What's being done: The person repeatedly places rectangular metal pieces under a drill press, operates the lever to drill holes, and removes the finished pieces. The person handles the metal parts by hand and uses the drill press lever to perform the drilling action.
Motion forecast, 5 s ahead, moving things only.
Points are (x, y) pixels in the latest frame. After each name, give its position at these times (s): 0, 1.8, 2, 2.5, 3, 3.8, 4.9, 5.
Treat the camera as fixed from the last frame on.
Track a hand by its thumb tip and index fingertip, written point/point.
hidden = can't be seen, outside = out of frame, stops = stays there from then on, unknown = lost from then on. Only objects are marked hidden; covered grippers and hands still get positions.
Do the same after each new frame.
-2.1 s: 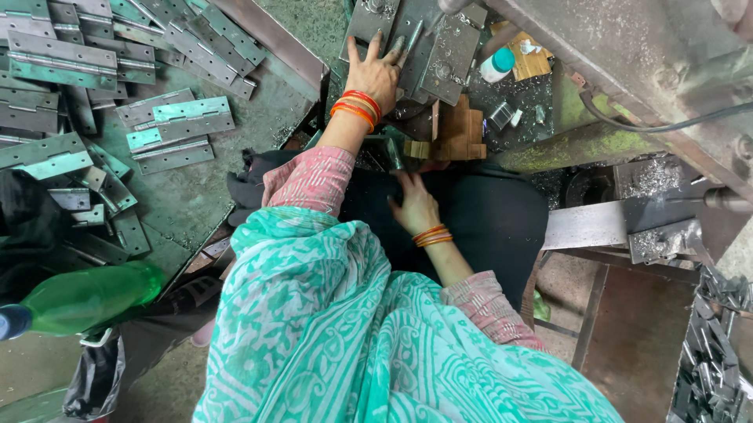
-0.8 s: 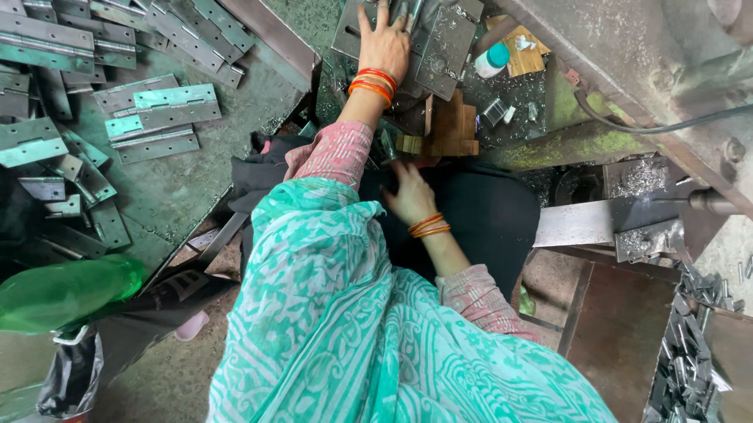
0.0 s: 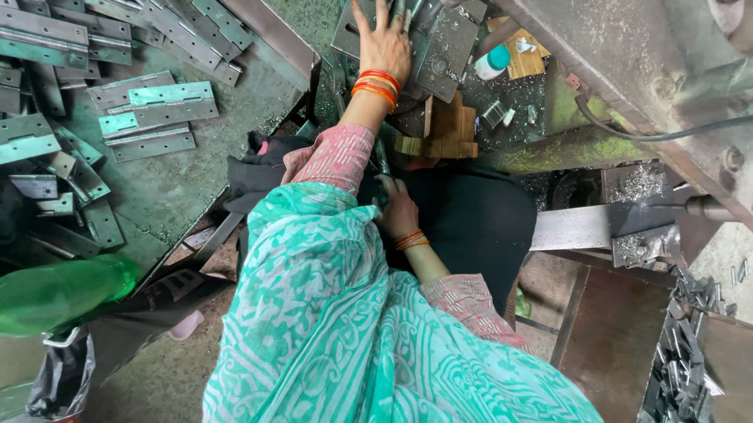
bent metal lever with black grip: (381, 159) (417, 129) (412, 132) (423, 128) (420, 123) (406, 127) (406, 150) (404, 151)
steel butt hinge: hidden hidden hidden (226, 108) (406, 33) (421, 23) (429, 14) (428, 17)
left hand: (405, 42)/(403, 15) (212, 132)/(188, 114) (235, 141)/(217, 130) (216, 114)/(203, 106) (374, 88)/(390, 55) (383, 75)/(416, 56) (417, 52)/(415, 24) (413, 52)/(415, 23)
right hand: (373, 199)/(377, 175) (393, 175)/(396, 131) (392, 177)/(396, 134) (405, 176)/(410, 132) (401, 175)/(407, 132) (392, 174)/(402, 137) (391, 193)/(397, 165) (389, 193)/(394, 166)

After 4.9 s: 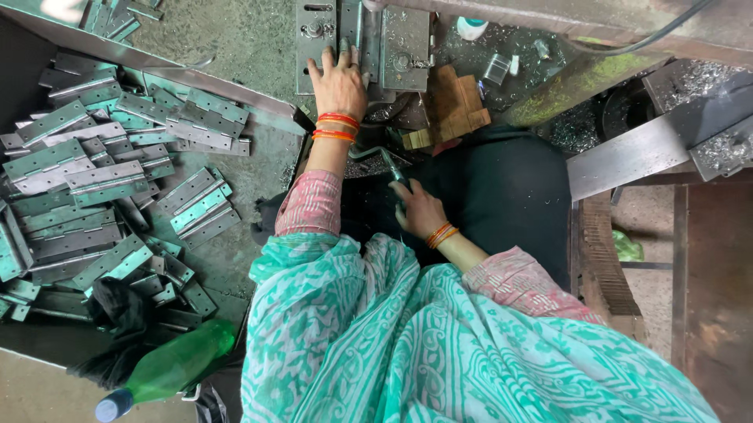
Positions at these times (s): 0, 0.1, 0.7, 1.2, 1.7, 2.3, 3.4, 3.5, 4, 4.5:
bent metal lever with black grip: (391, 166) (390, 167) (394, 167) (387, 140) (398, 154) (387, 145) (396, 154) (396, 154) (396, 153) (392, 160)
steel butt hinge: (359, 35) (359, 39) (365, 25) (368, 25) (373, 15) (360, 47) (404, 71) (386, 71) (370, 69) (366, 52)
left hand: (364, 73)/(352, 50) (360, 75)/(351, 50) (367, 63)/(360, 37) (368, 58)/(357, 27) (374, 35)/(362, 12) (365, 98)/(353, 93) (361, 63)/(356, 52) (344, 82)/(331, 55) (373, 118)/(367, 69) (367, 100)/(357, 64)
right hand: (396, 208)/(390, 181) (395, 209)/(389, 183) (395, 210)/(391, 183) (393, 183)/(394, 155) (400, 196)/(397, 173) (393, 185)/(393, 158) (431, 88)/(443, 75) (425, 100)/(432, 85) (393, 151)/(391, 122) (399, 201)/(397, 181)

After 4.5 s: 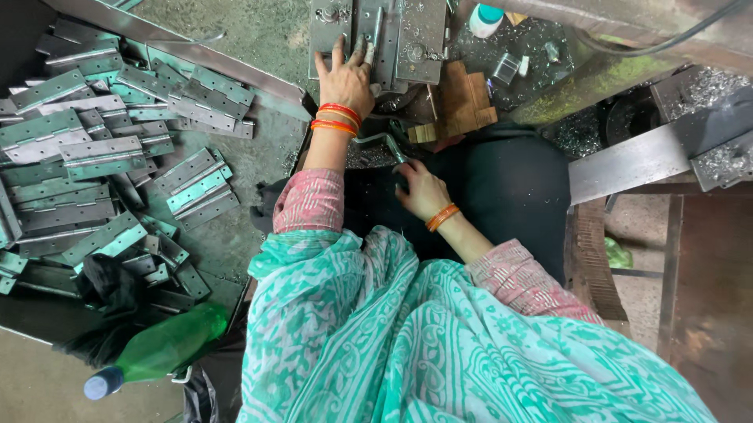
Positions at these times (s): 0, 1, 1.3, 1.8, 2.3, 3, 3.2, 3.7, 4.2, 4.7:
bent metal lever with black grip: (394, 148) (393, 146) (388, 135) (387, 136) (384, 142) (377, 145) (377, 145) (356, 157) (348, 156) (358, 168)
steel butt hinge: (376, 35) (373, 31) (374, 24) (373, 23) (365, 22) (361, 14) (353, 22) hidden hidden hidden
steel butt hinge: (205, 201) (205, 201) (205, 201) (205, 201) (205, 201) (205, 201) (205, 201) (205, 201) (212, 211) (216, 231)
left hand: (374, 85)/(366, 47) (374, 74)/(367, 43) (374, 60)/(366, 41) (371, 51)/(366, 39) (369, 50)/(363, 28) (370, 33)/(359, 20) (361, 39)/(347, 21) (226, 188)/(217, 174) (235, 211)/(218, 207) (253, 251)/(247, 250)
right hand: (398, 190)/(397, 169) (395, 189)/(394, 168) (396, 173)/(398, 150) (394, 183)/(392, 155) (391, 192)/(387, 169) (387, 189)/(384, 171) (388, 187)/(384, 169) (392, 183)/(376, 157) (384, 178)/(367, 157) (388, 184)/(372, 162)

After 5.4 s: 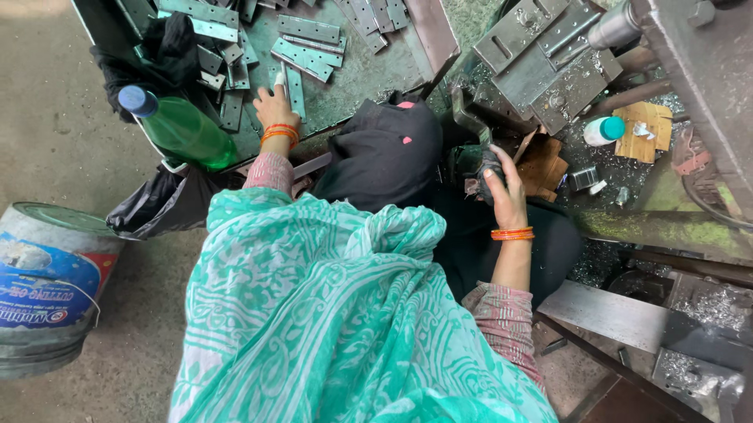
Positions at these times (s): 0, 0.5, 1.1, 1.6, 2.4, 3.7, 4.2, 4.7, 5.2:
bent metal lever with black grip: (485, 137) (493, 136) (516, 140) (523, 134) (477, 160) (469, 157) (483, 144) (474, 156) (491, 142)
steel butt hinge: (291, 89) (312, 94) (442, 27) (552, 72) (550, 86) (553, 79) (546, 81) (564, 73) (532, 89)
left hand: (289, 114)/(280, 88) (304, 108)/(289, 73) (438, 34)/outside (528, 112)/(535, 79) (514, 106)/(526, 88) (540, 81)/(542, 77) (532, 83)/(533, 79) (551, 69)/(550, 69) (507, 114)/(504, 100)
right hand: (488, 172)/(490, 148) (491, 176)/(497, 151) (500, 176)/(510, 152) (501, 172)/(515, 147) (447, 191)/(462, 174) (441, 192)/(454, 174) (465, 177)/(482, 163) (446, 191)/(460, 173) (471, 173)/(485, 160)

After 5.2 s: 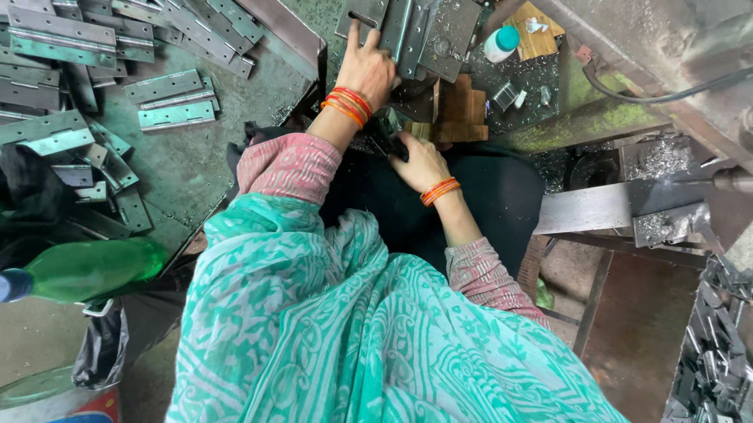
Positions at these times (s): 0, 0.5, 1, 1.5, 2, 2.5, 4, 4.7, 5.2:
bent metal lever with black grip: (389, 123) (386, 126) (393, 128) (393, 128) (389, 129) (387, 122) (383, 136) (353, 129) (354, 126)
steel butt hinge: (405, 32) (403, 36) (437, 39) (401, 31) (409, 22) (406, 20) (409, 7) hidden hidden
left hand: (392, 80)/(381, 68) (387, 75)/(387, 59) (407, 26)/(397, 22) (395, 68)/(389, 41) (384, 68)/(400, 29) (399, 54)/(398, 21) (399, 24)/(399, 14) (244, 69)/(241, 69) (200, 144)/(185, 131)
right hand: (390, 157)/(396, 136) (389, 157)/(395, 134) (455, 72)/(471, 59) (400, 91)/(396, 71) (384, 175)/(386, 148) (390, 164)/(395, 142) (378, 175)/(381, 153) (388, 160)/(378, 137) (390, 157)/(375, 141)

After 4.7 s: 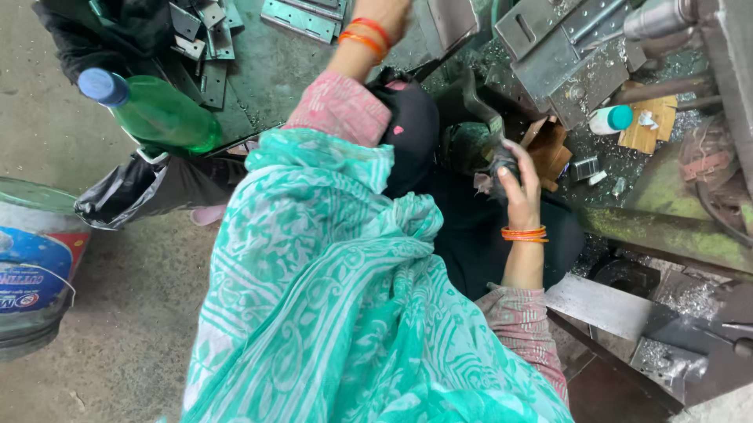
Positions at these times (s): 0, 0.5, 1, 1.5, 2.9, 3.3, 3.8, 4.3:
bent metal lever with black grip: (494, 125) (500, 123) (502, 121) (504, 121) (528, 128) (511, 135) (501, 135) (492, 140)
steel butt hinge: (299, 20) (302, 12) (305, 15) (332, 39) (568, 50) stops
steel butt hinge: hidden hidden hidden (317, 18) outside stops
steel butt hinge: hidden hidden (328, 34) (335, 63) (335, 33) stops
left hand: (407, 11)/(403, 10) (323, 53)/(318, 33) (307, 38)/(324, 17) (331, 71)/(334, 30) (544, 92)/(574, 65) (542, 79)/(577, 59) (546, 79)/(566, 47) (555, 62)/(571, 42)
right hand: (504, 171)/(507, 145) (511, 168)/(504, 147) (514, 169)/(508, 147) (514, 167)/(508, 146) (503, 168)/(524, 138) (477, 177)/(515, 149) (477, 173)/(501, 150) (463, 177)/(481, 156)

